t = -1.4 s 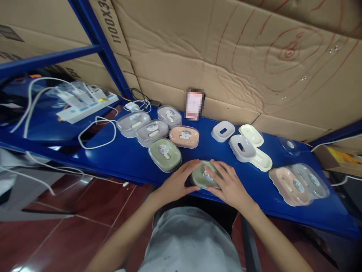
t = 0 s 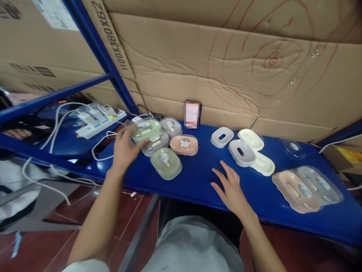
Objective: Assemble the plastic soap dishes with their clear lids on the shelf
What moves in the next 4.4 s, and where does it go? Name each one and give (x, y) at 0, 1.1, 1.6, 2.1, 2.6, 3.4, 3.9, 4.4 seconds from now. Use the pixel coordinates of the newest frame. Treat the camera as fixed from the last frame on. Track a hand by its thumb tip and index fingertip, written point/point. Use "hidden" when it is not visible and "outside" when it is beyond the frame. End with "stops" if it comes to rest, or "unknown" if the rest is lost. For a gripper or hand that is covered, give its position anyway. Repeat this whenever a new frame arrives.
lavender slotted soap tray: (242, 153) (207, 170) (219, 163) (221, 161) (220, 158) (217, 159) (213, 166) (213, 165)
cream soap dish base: (263, 164) (237, 166) (227, 172) (223, 172) hidden hidden hidden hidden
cream soap dish base: (251, 139) (251, 139) (251, 139) (251, 139) (251, 139) (251, 139) (235, 153) (237, 156)
left hand: (148, 138)/(137, 124) (203, 181)/(211, 179) (214, 174)/(223, 173) (212, 169)/(215, 159) (210, 165)/(213, 153) (207, 167)/(211, 158) (208, 176)/(209, 170) (207, 176)/(207, 170)
right hand: (214, 183)/(211, 170) (240, 178)/(235, 170) (238, 179)/(238, 163) (227, 175)/(232, 171) (225, 173)/(223, 162) (221, 174)/(219, 165) (240, 148)/(238, 149) (252, 145)/(250, 135)

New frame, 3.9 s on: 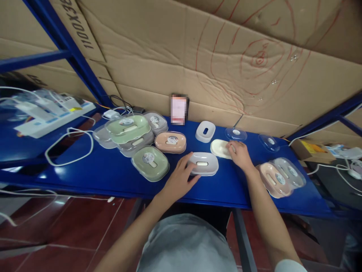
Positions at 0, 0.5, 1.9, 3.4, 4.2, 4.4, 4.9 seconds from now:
lavender slotted soap tray: (203, 163) (202, 162) (200, 161) (144, 142) stops
clear lid with sticker: (236, 134) (233, 133) (200, 159) (142, 137) stops
lavender slotted soap tray: (205, 131) (205, 131) (205, 131) (204, 134) (200, 154) (197, 159) (201, 159)
cream soap dish base: (222, 149) (225, 152) (225, 152) (200, 163) (200, 168) hidden hidden
left hand: (197, 174)/(198, 168) (197, 174)/(196, 168) (197, 172)/(193, 151) (197, 174)/(199, 171) (193, 172)/(197, 156) (193, 171)/(196, 164) (194, 171)/(200, 163)
right hand: (227, 144)/(224, 145) (237, 141)/(235, 131) (205, 173)/(202, 155) (205, 147)/(204, 137) (205, 160)/(201, 158) (198, 172)/(196, 169) (203, 170)/(200, 168)

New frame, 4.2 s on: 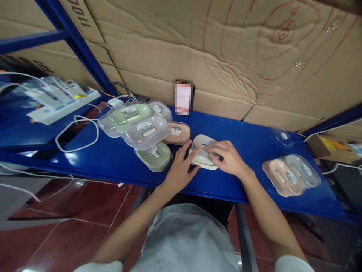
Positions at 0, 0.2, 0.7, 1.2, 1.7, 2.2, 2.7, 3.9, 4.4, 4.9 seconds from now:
lavender slotted soap tray: (205, 147) (201, 152) (205, 152) (207, 153) (203, 153) (201, 152) (205, 155) (224, 151) (207, 130) (205, 131)
cream soap dish base: (204, 162) hidden hidden hidden hidden hidden hidden (226, 162) (226, 162) (219, 153)
clear lid with sticker: (282, 138) (282, 138) (282, 138) (249, 137) (217, 137) (201, 148) (207, 152) (208, 118) stops
pink slotted soap tray: (282, 178) (282, 178) (282, 178) (282, 178) (282, 178) (282, 178) (282, 178) (238, 134) (232, 127) (232, 127)
clear lid with sticker: (306, 170) (306, 170) (306, 170) (306, 170) (306, 170) (306, 170) (306, 170) (306, 170) (306, 170) (284, 155)
left hand: (196, 165)/(201, 148) (196, 164)/(200, 157) (198, 164)/(204, 156) (197, 164)/(204, 159) (197, 164)/(199, 152) (198, 163)/(194, 144) (199, 167)/(197, 148) (223, 159)/(221, 157) (214, 143)/(217, 143) (221, 166)/(224, 161)
right hand: (209, 153)/(206, 152) (201, 165)/(200, 162) (207, 164)/(204, 162) unknown

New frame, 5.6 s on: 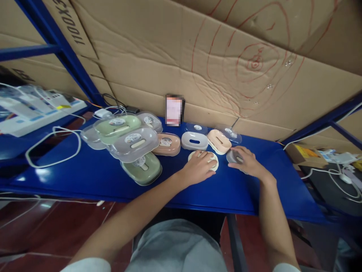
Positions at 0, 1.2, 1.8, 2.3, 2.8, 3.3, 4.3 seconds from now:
lavender slotted soap tray: (136, 144) (136, 144) (179, 151) (209, 146) (205, 144) (213, 125) (213, 125)
cream soap dish base: hidden hidden hidden hidden (205, 158) (205, 150) (201, 143)
clear lid with sticker: (133, 138) (133, 138) (178, 144) (212, 132) (213, 128) hidden hidden
lavender slotted soap tray: (235, 157) (196, 129) (186, 127) stops
left hand: (214, 172)/(214, 166) (200, 170)/(203, 164) (176, 158)/(179, 145) (203, 151)/(208, 141) (204, 153)/(205, 147) (205, 160)/(203, 159) (148, 180)/(155, 166)
right hand: (232, 162)/(232, 151) (206, 136)/(199, 131) (190, 159)/(187, 136) (217, 135)/(214, 127) (207, 155)/(202, 147) (221, 139)/(220, 130) (208, 176)/(205, 163)

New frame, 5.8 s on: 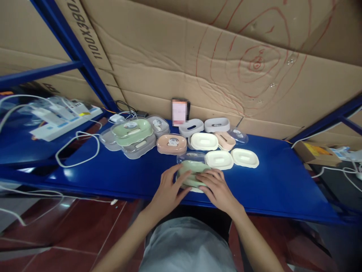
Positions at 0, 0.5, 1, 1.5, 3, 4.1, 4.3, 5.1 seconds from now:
green slotted soap tray: (132, 131) (132, 131) (132, 131) (132, 131) (132, 131) (137, 131) (144, 134) (189, 173)
clear lid with sticker: (131, 125) (131, 125) (131, 125) (131, 125) (131, 125) (134, 126) (140, 131) (207, 137)
green slotted soap tray: (193, 174) (225, 163) (234, 153) (248, 156) stops
clear lid with sticker: (191, 157) (191, 157) (185, 156) (204, 156) (211, 143) stops
cream soap dish base: (196, 189) (200, 180) (204, 176) (223, 168) (242, 154) stops
pink slotted soap tray: (171, 144) (171, 144) (171, 144) (171, 144) (195, 172) (232, 140) (243, 144) (243, 144)
left hand: (188, 187)/(191, 175) (194, 191)/(196, 190) (195, 184)/(194, 171) (193, 170)/(201, 170) (183, 181)/(187, 168) (142, 135)/(127, 119) (153, 145)/(140, 128) (188, 186)/(185, 169)
right hand: (201, 189)/(195, 178) (234, 169)/(228, 158) (238, 169)/(232, 158) (231, 183)/(227, 177) (196, 185)/(192, 175) (233, 157)/(228, 145) (221, 174)/(217, 161) (207, 145)/(203, 133)

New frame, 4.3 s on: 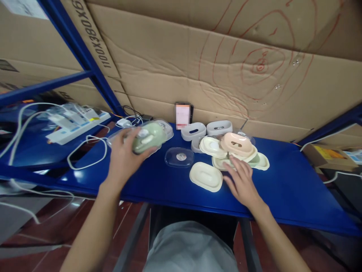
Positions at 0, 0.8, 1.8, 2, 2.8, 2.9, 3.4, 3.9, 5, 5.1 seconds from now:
green slotted soap tray: (149, 138) (192, 177) (208, 139) (216, 125) stops
clear lid with sticker: (145, 134) (210, 141) (174, 140) stops
cream soap dish base: hidden hidden (202, 190) (204, 190) (209, 126) (210, 127) (200, 125) stops
cream soap dish base: (206, 177) (206, 177) (206, 177) (206, 177) (206, 177) (206, 177) (210, 171) (223, 180) stops
lavender slotted soap tray: (144, 149) (144, 149) (144, 149) (144, 149) (144, 149) (144, 146) (152, 163) (167, 184) (182, 163) (196, 142)
clear lid with sticker: hidden (142, 142) (142, 142) (142, 142) (142, 142) (145, 142) (151, 158) (170, 180) (220, 122) (220, 122)
left hand: (157, 148)/(145, 131) (192, 189)/(189, 171) (199, 204)/(199, 190) (200, 205)/(201, 194) (172, 162)/(171, 150) (163, 157)/(158, 144) (156, 171)/(151, 158) (171, 199)/(160, 176) (179, 191)/(174, 174) (180, 194)/(178, 177)
right hand: (225, 177)/(220, 164) (210, 147)/(207, 136) (215, 148)/(209, 142) (220, 141)/(214, 132) (213, 139)/(207, 135) (211, 141)/(205, 136) (206, 188)/(192, 178) (191, 192)/(179, 181) (196, 175)/(186, 170) (206, 156)/(198, 149)

